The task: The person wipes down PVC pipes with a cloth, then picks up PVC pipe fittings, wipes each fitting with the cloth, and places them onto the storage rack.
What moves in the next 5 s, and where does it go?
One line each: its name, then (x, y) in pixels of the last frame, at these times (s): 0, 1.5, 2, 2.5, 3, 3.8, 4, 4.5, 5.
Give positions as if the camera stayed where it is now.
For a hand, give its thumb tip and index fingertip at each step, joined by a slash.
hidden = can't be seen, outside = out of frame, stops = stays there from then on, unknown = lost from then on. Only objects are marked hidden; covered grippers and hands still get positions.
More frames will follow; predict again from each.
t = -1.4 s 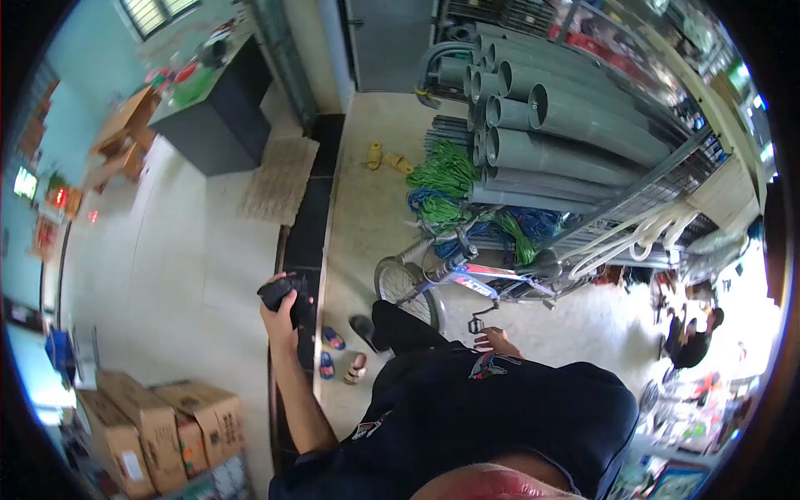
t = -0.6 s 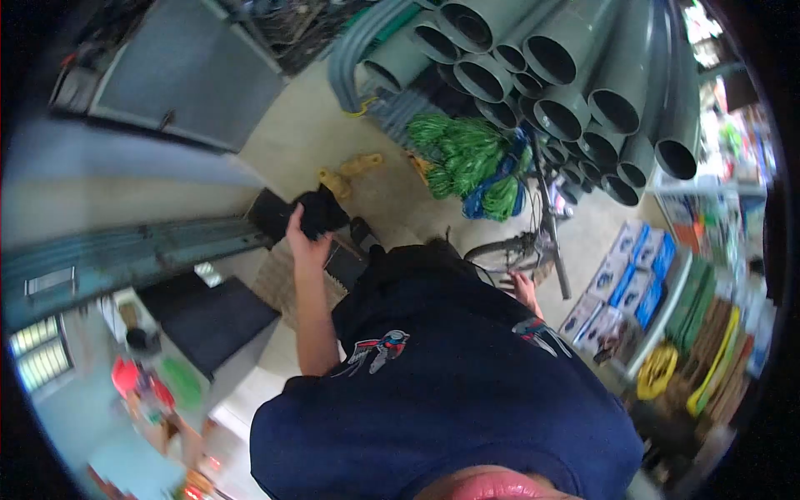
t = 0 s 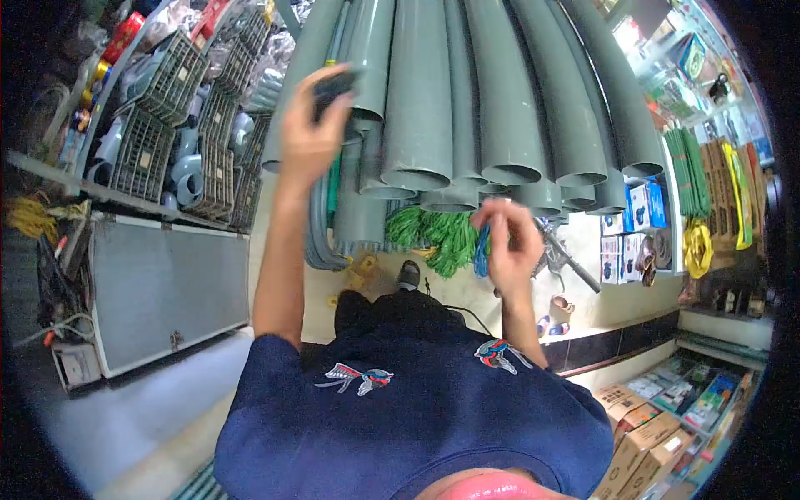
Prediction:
black cloth: (332, 91) (427, 131) (386, 26) (364, 14) (349, 18) (290, 73) (260, 129) (191, 86) (206, 74)
left hand: (348, 111)/(348, 88) (416, 114)/(431, 102) (373, 29)/(379, 25) (360, 10)/(369, 4) (342, 23)/(355, 15) (288, 87)/(296, 69) (260, 139)/(262, 118) (174, 76)/(187, 65) (186, 102)/(192, 94)
right hand: (489, 216)/(485, 206) (372, 227)/(426, 240) (319, 234)/(348, 237) (313, 94)/(340, 79) (298, 107)/(323, 93) (259, 160)/(300, 156) (256, 145)/(284, 127) (204, 88)/(209, 86) (207, 75)/(211, 66)

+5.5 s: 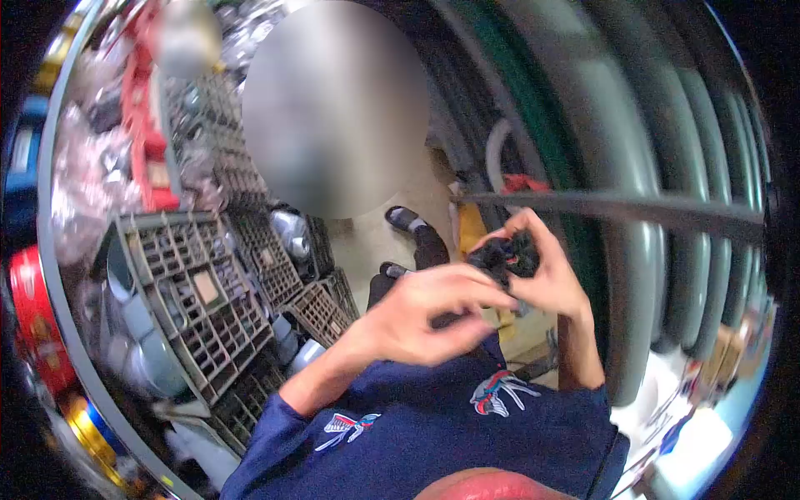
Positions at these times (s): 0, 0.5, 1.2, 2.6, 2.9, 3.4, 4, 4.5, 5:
black cloth: (506, 257) (464, 283) (515, 360) hidden outside (538, 443) (545, 423) (548, 423) (550, 417)
right hand: (498, 278)/(502, 240) (461, 311)/(451, 276) (516, 364)/(524, 333) unknown

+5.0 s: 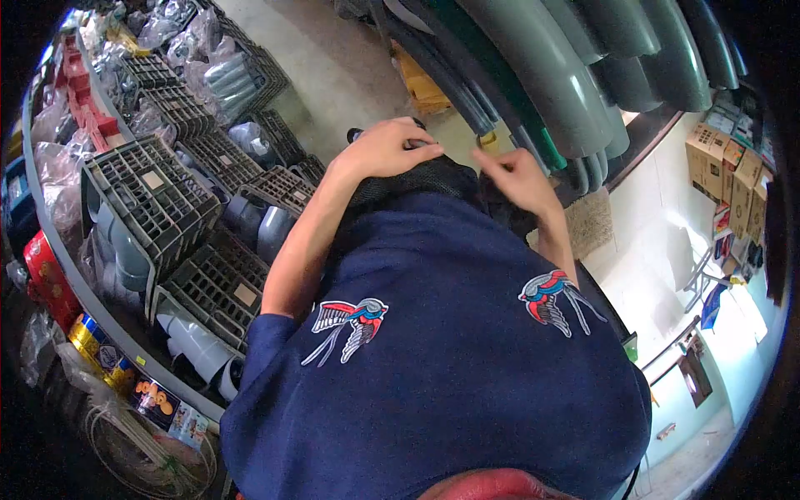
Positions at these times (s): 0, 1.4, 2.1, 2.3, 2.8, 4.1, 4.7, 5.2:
black cloth: (502, 200) (353, 109) (267, 108) hidden hidden hidden (240, 43) (216, 15)
left hand: (430, 156)/(428, 148) (269, 159)/(268, 141) (235, 163)/(226, 137) (231, 141)/(224, 122) (215, 143)/(218, 140) (200, 113)/(203, 115) (184, 145)/(187, 149) (195, 124)/(199, 126)
right hand: (483, 172)/(488, 173) (340, 128)/(337, 120) (264, 129)/(259, 103) (258, 113)/(254, 87) (262, 95)/(280, 72) (210, 66)/(218, 63) (234, 47)/(239, 53) (203, 36)/(219, 27)

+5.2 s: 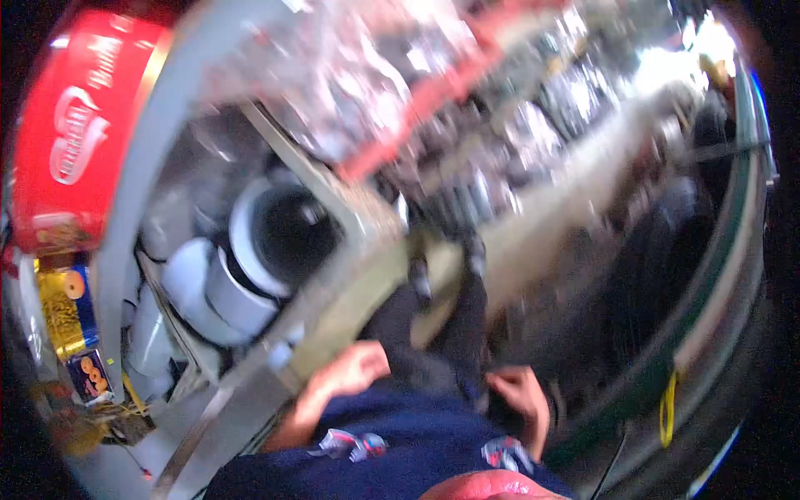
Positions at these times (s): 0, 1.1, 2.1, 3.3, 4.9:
black cloth: (500, 406) hidden (403, 372) (94, 421) (173, 392)
left hand: (387, 366)/(384, 365) (353, 270)/(317, 224) (400, 383)/(400, 344) (103, 418)/(82, 421) (177, 394)/(166, 387)
right hand: (492, 376)/(495, 380) (433, 295)/(414, 276) (423, 378)/(427, 359) (432, 301)/(430, 288) (207, 374)/(183, 341)

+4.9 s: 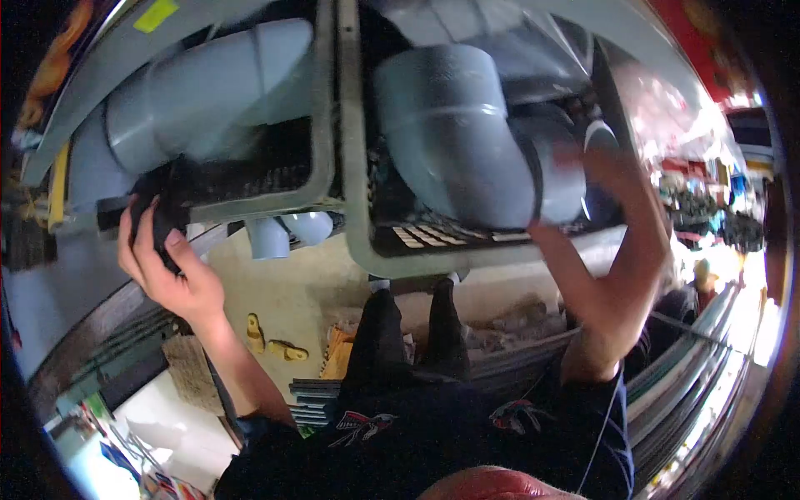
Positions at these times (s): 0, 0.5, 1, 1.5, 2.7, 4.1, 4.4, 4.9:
black cloth: (160, 219) (173, 206) (146, 226) (160, 240) (504, 381) (654, 358) (613, 367) (628, 345)
grey PVC elbow fitting: (465, 150) (457, 131) (476, 125) (553, 131) (543, 202) (577, 328) (589, 350) (579, 352)
left hand: (166, 229)/(149, 200) (164, 225)/(151, 200) (150, 228)/(136, 205) (165, 231)/(142, 206) (560, 412)/(556, 402) (652, 369)/(661, 344) (607, 370)/(623, 361) (618, 354)/(630, 345)
right hand: (546, 248)/(568, 177) (480, 198)/(518, 101) (483, 217)/(512, 110) (530, 254)/(590, 143) (583, 376)/(603, 286) (591, 370)/(583, 326) (596, 383)/(594, 342) (592, 378)/(585, 346)

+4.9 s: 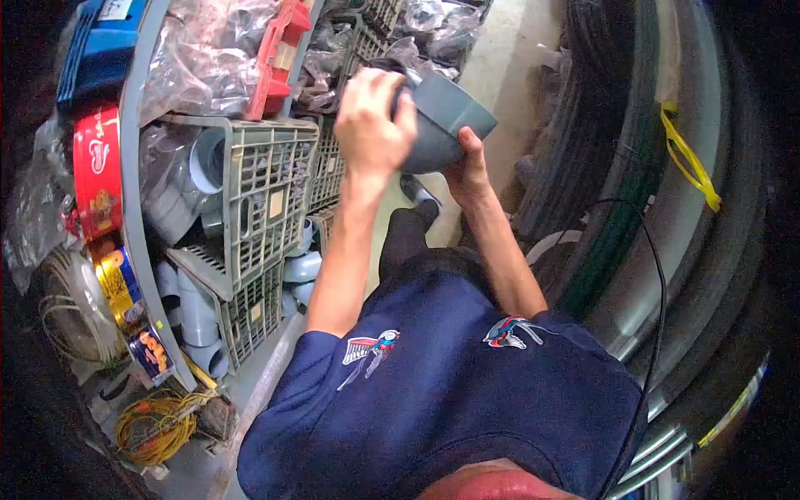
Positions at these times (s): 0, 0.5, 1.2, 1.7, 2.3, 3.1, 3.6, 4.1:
black cloth: (394, 80) (370, 65) (414, 148) (379, 61) (403, 62) (475, 145) (443, 129) (422, 101)
grey PVC elbow fitting: (435, 125) (445, 97) (464, 87) (428, 105) (449, 120) (472, 109) (463, 128) (452, 138)
left hand: (402, 99)/(397, 76) (367, 62)/(363, 45) (401, 114)/(418, 99) (373, 76)/(399, 77) (417, 56)/(423, 50) (479, 146)/(507, 123) (450, 139)/(486, 115) (431, 120)/(456, 84)
right hand: (463, 126)/(445, 107) (509, 112)/(461, 87) (426, 130)/(518, 85) (426, 183)/(416, 115) (500, 119)/(467, 95) (519, 116)/(493, 91) (514, 116)/(484, 95) (518, 121)/(477, 104)

